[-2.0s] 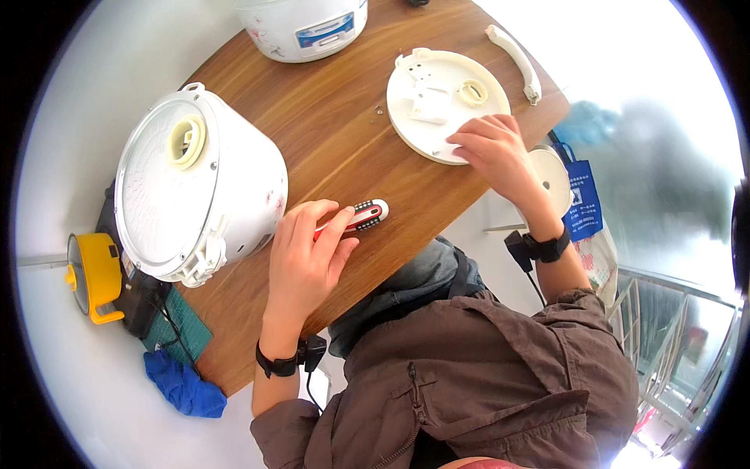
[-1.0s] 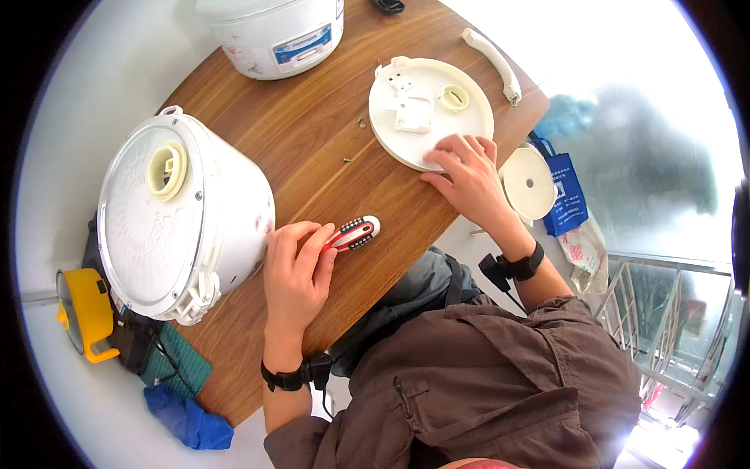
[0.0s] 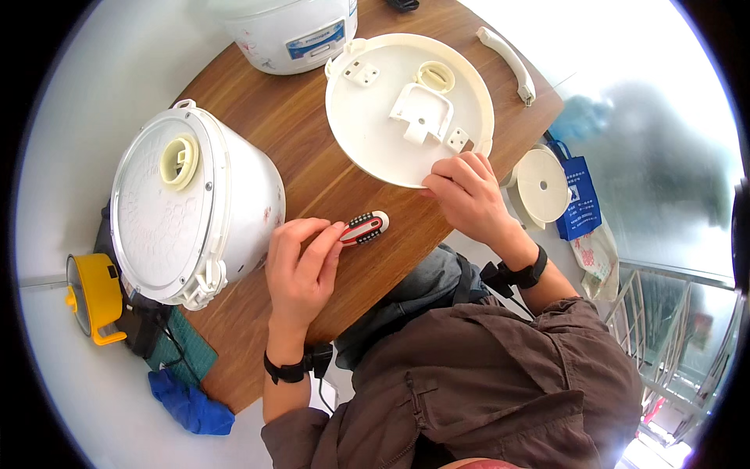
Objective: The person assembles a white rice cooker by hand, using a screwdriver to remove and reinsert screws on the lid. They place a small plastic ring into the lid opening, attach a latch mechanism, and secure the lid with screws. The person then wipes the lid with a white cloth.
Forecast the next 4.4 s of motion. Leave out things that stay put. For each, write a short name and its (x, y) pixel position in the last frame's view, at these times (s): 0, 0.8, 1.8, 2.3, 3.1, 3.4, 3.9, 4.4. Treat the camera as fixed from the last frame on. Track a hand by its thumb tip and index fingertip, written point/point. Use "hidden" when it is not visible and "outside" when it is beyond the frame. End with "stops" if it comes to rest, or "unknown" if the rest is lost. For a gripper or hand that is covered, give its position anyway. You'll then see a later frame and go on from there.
round white plastic lid: (409, 110) (410, 112) (462, 106) (463, 109) (450, 122) stops
small white plastic latch cover: (422, 113) (407, 118) (293, 297) (282, 348) (259, 354) (237, 325) (234, 323) (226, 327)
left hand: (339, 241)/(341, 223) (328, 161)/(333, 117) (296, 296)/(279, 268) (266, 322)/(271, 309) (299, 324)/(232, 307) (275, 270)/(200, 309) (274, 248)/(208, 298) (272, 252)/(209, 301)
right hand: (431, 192)/(430, 186) (450, 194)/(442, 185) (469, 170)/(474, 167) (465, 172)/(469, 168) (441, 194)/(438, 172) (315, 284)/(291, 278) (277, 281)/(263, 277) (272, 283)/(259, 284)

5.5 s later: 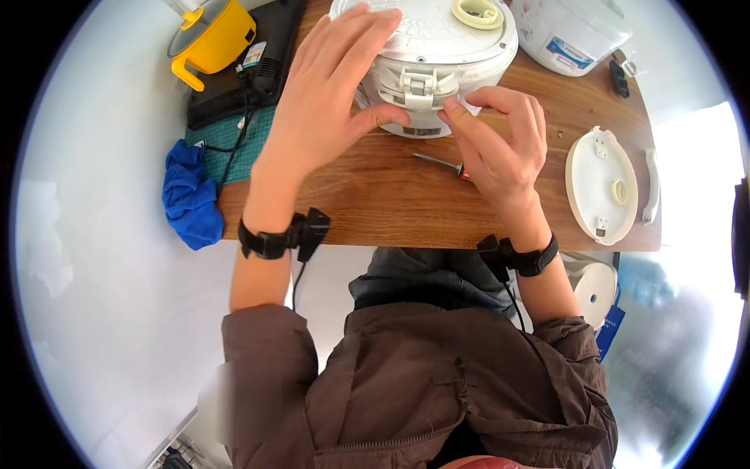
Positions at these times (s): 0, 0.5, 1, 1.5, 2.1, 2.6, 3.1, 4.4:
white rice cooker with exposed metal lid plate: (428, 59) (421, 61) (423, 60) (424, 63) (432, 18) (428, 15) (418, 25) (415, 26)
small white plastic latch cover: (422, 106) (421, 102) (425, 107) (422, 105) (456, 54) (451, 47) (450, 49) (446, 53)
stars-and-stripes screwdriver: (464, 172) (464, 172) (464, 172) (464, 172) (464, 172) (464, 172) (464, 172) (526, 166)
small metal screw: (537, 143) (537, 143) (537, 143) (537, 143) (537, 143) (537, 143) hidden (485, 120)
left hand: (404, 109)/(397, 27) (408, 112)/(414, 45) (407, 113)/(421, 55) (407, 103)/(404, 44) (443, 56)/(439, 11) (443, 55)/(420, 4) (442, 60)/(424, 11) (477, 104)/(482, 104)
right hand: (455, 114)/(450, 103) (454, 101)/(452, 54) (447, 105)/(452, 59) (458, 100)/(453, 46) (574, 182)/(588, 169) (584, 186)/(591, 173) (539, 145)/(543, 141) (527, 194)/(544, 176)

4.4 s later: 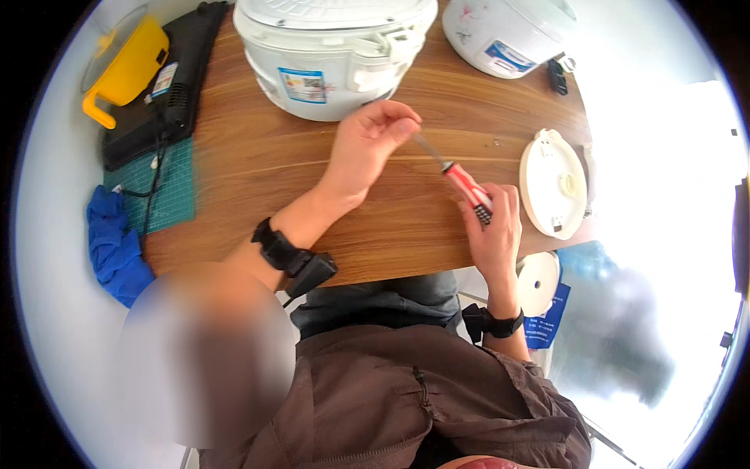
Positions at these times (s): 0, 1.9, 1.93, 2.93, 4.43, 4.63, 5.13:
white rice cooker with exposed metal lid plate: (334, 53) (334, 53) (334, 53) (361, 32) (320, 43) stops
small white plastic latch cover: (375, 77) (375, 77) (375, 77) (382, 64) hidden hidden hidden
stars-and-stripes screwdriver: (462, 181) (448, 164) (447, 163) (467, 167) (489, 136) (488, 133) (479, 134)
small metal screw: (415, 134) (384, 62) (382, 61) (397, 62) (411, 49) stops
left hand: (409, 122)/(414, 121) (373, 69)/(397, 67) (372, 69)/(395, 67) (359, 66)/(364, 16) (385, 55)/(377, 2) (383, 58)/(375, 2) (377, 52)/(365, 0)
right hand: (463, 208)/(480, 188) (455, 207)/(481, 174) (454, 206)/(481, 173) (461, 205)/(513, 182) (510, 174)/(551, 145) (507, 175)/(541, 143) (520, 171)/(518, 146)

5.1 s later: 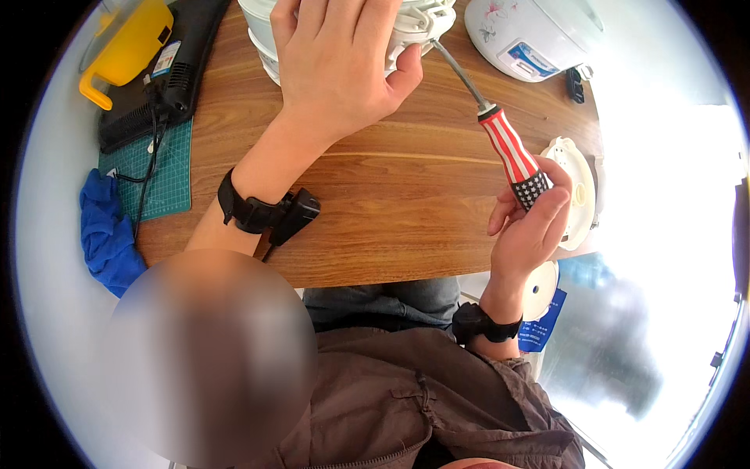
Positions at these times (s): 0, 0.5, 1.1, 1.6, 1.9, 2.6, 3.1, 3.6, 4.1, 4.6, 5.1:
white rice cooker with exposed metal lid plate: (342, 26) (346, 24) (349, 23) (349, 24) (349, 24) (336, 17) (340, 1) outside outside (353, 5) outside
small white plastic latch cover: hidden hidden hidden hidden hidden hidden (405, 35) (406, 35) (396, 34) (397, 38) (387, 38)
stars-and-stripes screwdriver: (504, 141) (507, 140) (509, 138) (504, 134) (506, 135) (493, 139) (487, 135) (484, 137) (483, 134) (447, 171) (443, 183)
left hand: (406, 42)/outside (416, 48)/outside (411, 43)/outside (409, 45)/outside (409, 45)/outside (408, 45)/outside (398, 47)/outside (398, 41)/outside (393, 43)/outside (388, 39)/outside (384, 43)/outside
right hand: (544, 185)/(542, 157) (506, 170)/(547, 129) (543, 154)/(510, 124) (516, 150)/(506, 122) (507, 150)/(506, 123) (514, 138)/(482, 124) (499, 143)/(466, 122) (486, 144)/(456, 137) (483, 131)/(461, 149) (441, 188)/(449, 164) (445, 208)/(456, 175)

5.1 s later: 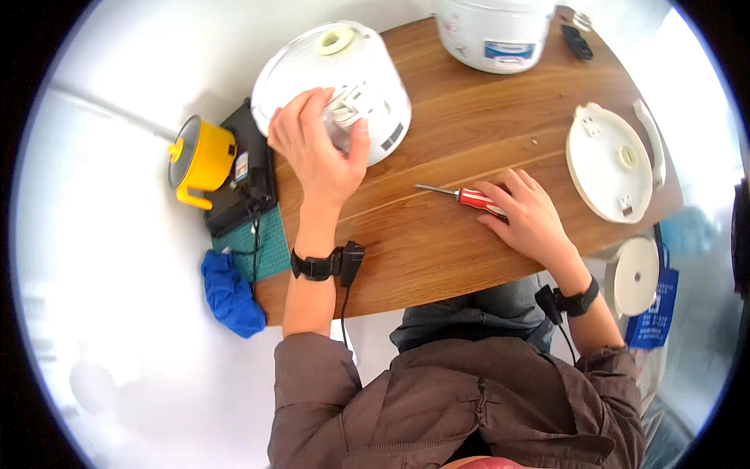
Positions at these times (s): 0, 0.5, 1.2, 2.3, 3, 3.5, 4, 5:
white rice cooker with exposed metal lid plate: (333, 91) (329, 107) (352, 101) (332, 125) stops
round white plastic lid: (609, 163) (609, 163) (610, 167) (529, 151) (485, 191) (461, 221) (458, 215) (409, 181)
small white plastic latch cover: (362, 117) (360, 140) (349, 148) (359, 145) stops
stars-and-stripes screwdriver: (476, 199) (481, 199) (481, 199) (453, 207) (337, 219) (338, 207) stops
left hand: (363, 122)/(331, 91) (351, 136)/(317, 114) (327, 145)/(304, 121) (443, 214)/(451, 196) (324, 234)/(324, 211) (444, 205)/(447, 197) (436, 199)/(438, 196) (404, 215)/(411, 196)
right hand: (486, 221)/(483, 189) (571, 210)/(580, 180) (578, 208)/(577, 196) (537, 236)/(528, 224) (519, 270)/(506, 257) (495, 294)/(484, 282) (493, 283)/(487, 270) (505, 210)/(494, 155)

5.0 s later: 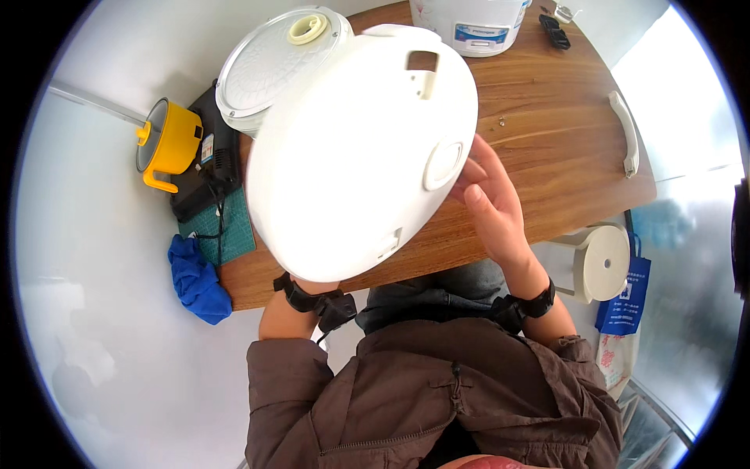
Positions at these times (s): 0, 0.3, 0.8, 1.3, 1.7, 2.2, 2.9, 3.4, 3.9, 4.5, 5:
round white plastic lid: (361, 155) (349, 148) (349, 156) (236, 36) (270, 52) (283, 59) (281, 66) (284, 67) (285, 70) (287, 73) (280, 54)
left hand: (358, 191)/(366, 172) (310, 182)/(346, 163) (230, 227)/(245, 165) (162, 71)/(176, 59) (198, 75)/(214, 67) (215, 89)/(231, 80) (210, 85)/(219, 68) (215, 88)/(218, 76) (222, 90)/(216, 87) (223, 96)/(215, 92) (198, 83)/(215, 76)
right hand: (467, 189)/(458, 135) (456, 176)/(434, 148) (455, 140)/(428, 123) outside outside/(346, 17) (339, 9)/(345, 5) (334, 4)/outside outside/(319, 5) outside outside/(315, 1) outside/(318, 2)

